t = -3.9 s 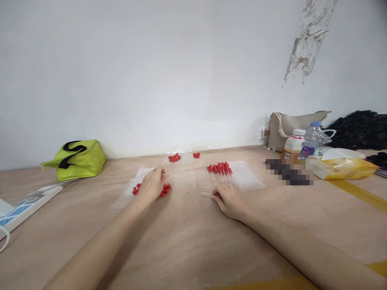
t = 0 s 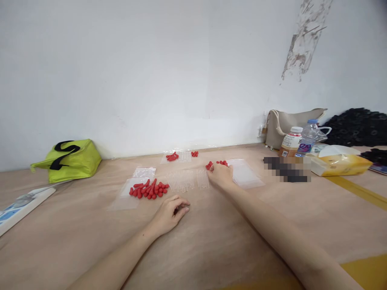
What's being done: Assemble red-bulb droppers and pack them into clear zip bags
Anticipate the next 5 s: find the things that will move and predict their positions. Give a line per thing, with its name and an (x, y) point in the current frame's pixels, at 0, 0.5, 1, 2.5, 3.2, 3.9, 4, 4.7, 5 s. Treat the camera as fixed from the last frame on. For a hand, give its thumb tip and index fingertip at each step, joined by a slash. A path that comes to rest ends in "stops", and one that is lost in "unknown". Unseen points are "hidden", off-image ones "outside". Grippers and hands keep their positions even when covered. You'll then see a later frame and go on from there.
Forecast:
red rubber dropper bulb: hidden hidden hidden (187, 201) (191, 206) (189, 210) (189, 212) (204, 171) (212, 167)
clear glass dropper tube: hidden hidden hidden (201, 199) (202, 204) (201, 208) (201, 210) (213, 181) (217, 175)
left hand: (188, 207)/(191, 206) (188, 208)/(192, 207) (163, 184)/(157, 184) (190, 202)/(190, 202) (193, 206)/(195, 209) (195, 213)/(195, 214) (196, 213)/(195, 214) (188, 208)/(190, 198) (188, 209)/(192, 206)
right hand: (210, 170)/(212, 173) (210, 177)/(210, 178) (214, 188)/(216, 189) (208, 201)/(206, 202) (207, 203)/(203, 205) (206, 207)/(207, 211) (205, 208)/(208, 212) (215, 183)/(214, 187) (220, 168)/(220, 171)

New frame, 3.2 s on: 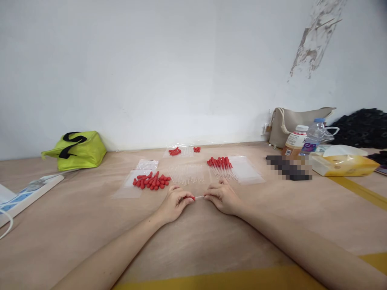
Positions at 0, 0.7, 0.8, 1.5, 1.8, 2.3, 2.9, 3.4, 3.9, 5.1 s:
red rubber dropper bulb: (191, 198) (189, 202) (189, 203) (205, 166) (213, 162) hidden hidden hidden hidden hidden
clear glass dropper tube: (201, 197) (201, 201) (200, 202) (214, 175) (218, 171) hidden hidden hidden hidden hidden
red rubber dropper bulb: hidden hidden hidden hidden hidden hidden hidden (141, 178) (183, 185) (187, 198)
clear glass dropper tube: hidden hidden hidden hidden hidden hidden (208, 174) (208, 182) (205, 183) (198, 197)
left hand: (193, 198)/(195, 201) (195, 204)/(195, 206) (196, 204)/(195, 205) (188, 200)/(190, 191) (188, 201)/(192, 198) (188, 200)/(192, 198) (154, 173)/(152, 173) (147, 177)/(146, 178) (180, 185)/(180, 181) (189, 198)/(193, 198)
right hand: (207, 196)/(203, 198) (205, 200)/(207, 204) (205, 200)/(207, 205) (215, 177)/(214, 181) (221, 164)/(221, 167) (208, 171)/(212, 174) (212, 177)/(215, 178) (213, 183)/(217, 185) (212, 186)/(210, 183) (204, 199)/(198, 197)

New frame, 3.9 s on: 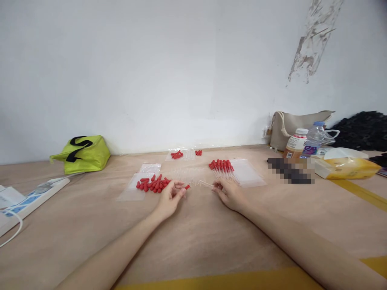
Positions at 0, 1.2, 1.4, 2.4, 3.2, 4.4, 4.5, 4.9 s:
red rubber dropper bulb: (186, 188) (190, 200) (190, 203) (196, 194) (206, 167) stops
clear glass dropper tube: (207, 185) (200, 200) (201, 202) (207, 196) hidden (209, 176) stops
red rubber dropper bulb: hidden hidden hidden hidden hidden hidden (161, 180) (190, 201)
left hand: (183, 188)/(183, 183) (192, 200)/(195, 201) (194, 204)/(196, 206) (193, 202)/(194, 194) (192, 203)/(194, 205) (167, 179)/(167, 180) (166, 177)/(166, 177) (186, 199)/(192, 195)
right hand: (214, 188)/(212, 185) (206, 201)/(200, 199) (207, 202)/(203, 203) (211, 196)/(214, 199) (208, 169)/(210, 172) (213, 190)/(215, 192) (212, 190)/(214, 192) (214, 189)/(210, 187)

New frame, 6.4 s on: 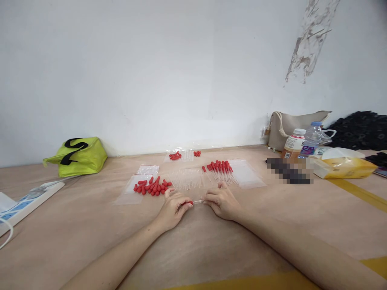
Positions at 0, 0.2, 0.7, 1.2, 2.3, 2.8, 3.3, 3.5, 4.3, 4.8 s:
red rubber dropper bulb: (189, 203) (188, 205) (189, 204) (210, 167) hidden hidden hidden hidden hidden hidden
clear glass dropper tube: (200, 201) (200, 203) (199, 203) (218, 176) hidden hidden hidden hidden hidden hidden
clear glass dropper tube: hidden hidden hidden hidden hidden hidden (207, 191) (208, 192) (201, 192) (199, 196)
left hand: (192, 203)/(194, 208) (193, 205)/(193, 208) (193, 204)/(193, 206) (189, 204)/(193, 197) (189, 203)/(192, 204) (188, 201)/(190, 201) (151, 177)/(148, 178) (153, 177)/(149, 176) (191, 198)/(192, 194) (192, 198)/(194, 199)
right hand: (207, 200)/(203, 203) (206, 202)/(203, 205) (203, 202)/(205, 207) (219, 174)/(220, 180) (204, 175)/(207, 177) (203, 177)/(205, 177) (214, 194)/(210, 191) (214, 194)/(209, 193) (208, 194)/(206, 195) (207, 197)/(204, 198)

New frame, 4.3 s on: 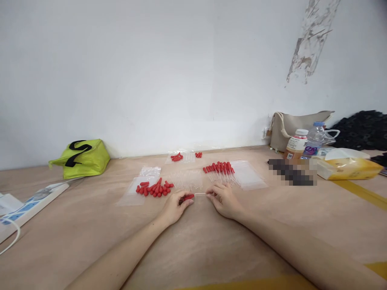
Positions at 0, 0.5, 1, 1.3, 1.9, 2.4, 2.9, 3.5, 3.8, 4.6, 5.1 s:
red rubber dropper bulb: (189, 197) (190, 198) (193, 205) (193, 207) (193, 206) (199, 195) (214, 166) hidden hidden hidden hidden
clear glass dropper tube: (203, 194) (201, 197) (202, 202) (202, 204) (200, 205) (210, 199) hidden hidden hidden hidden hidden
red rubber dropper bulb: hidden hidden hidden hidden hidden hidden hidden hidden hidden (138, 180) (192, 200)
clear glass dropper tube: hidden hidden hidden hidden hidden hidden hidden hidden hidden (209, 173) (204, 198)
left hand: (193, 200)/(194, 196) (194, 200)/(196, 201) (195, 204)/(198, 208) (196, 207)/(199, 209) (194, 207)/(198, 206) (192, 200)/(195, 195) (191, 202)/(194, 204) (191, 202)/(194, 202) (188, 197)/(190, 198) (149, 177)/(142, 182) (193, 202)/(197, 199)
right hand: (210, 196)/(208, 197) (209, 198)/(206, 200) (209, 199)/(203, 200) (208, 202)/(206, 204) (204, 202)/(208, 209) (214, 199)/(217, 205) (212, 170)/(214, 175) (206, 173)/(210, 178) (200, 176)/(205, 177) (211, 171)/(212, 176) (210, 201)/(205, 200)

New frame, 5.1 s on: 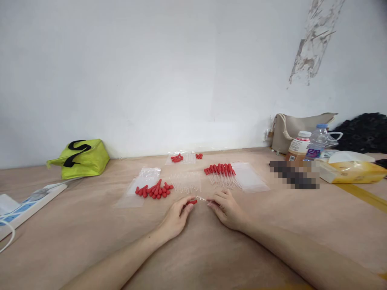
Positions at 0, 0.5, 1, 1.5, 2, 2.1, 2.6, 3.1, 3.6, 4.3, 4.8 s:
red rubber dropper bulb: (192, 202) (191, 202) (191, 207) (191, 209) (192, 213) (195, 210) (210, 175) hidden hidden hidden hidden
clear glass dropper tube: (204, 200) (202, 202) (201, 208) (202, 208) (202, 211) (201, 210) (217, 184) hidden hidden hidden hidden
red rubber dropper bulb: hidden hidden hidden hidden hidden hidden hidden (138, 188) (138, 188) (137, 190) (164, 175)
left hand: (193, 204)/(197, 201) (194, 205)/(197, 207) (195, 207)/(198, 210) (199, 211)/(197, 216) (198, 213)/(198, 218) (197, 211)/(197, 215) (192, 209)/(196, 207) (193, 210)/(199, 206) (193, 209)/(199, 206) (140, 183)/(133, 193) (163, 179)/(162, 181)
right hand: (210, 204)/(205, 202) (210, 206)/(206, 205) (209, 208)/(204, 209) (208, 207)/(206, 210) (206, 210)/(207, 217) (206, 208)/(206, 216) (219, 185)/(221, 192) (211, 172)/(214, 178) (208, 173)/(211, 177) (200, 180)/(203, 182) (215, 183)/(212, 181)

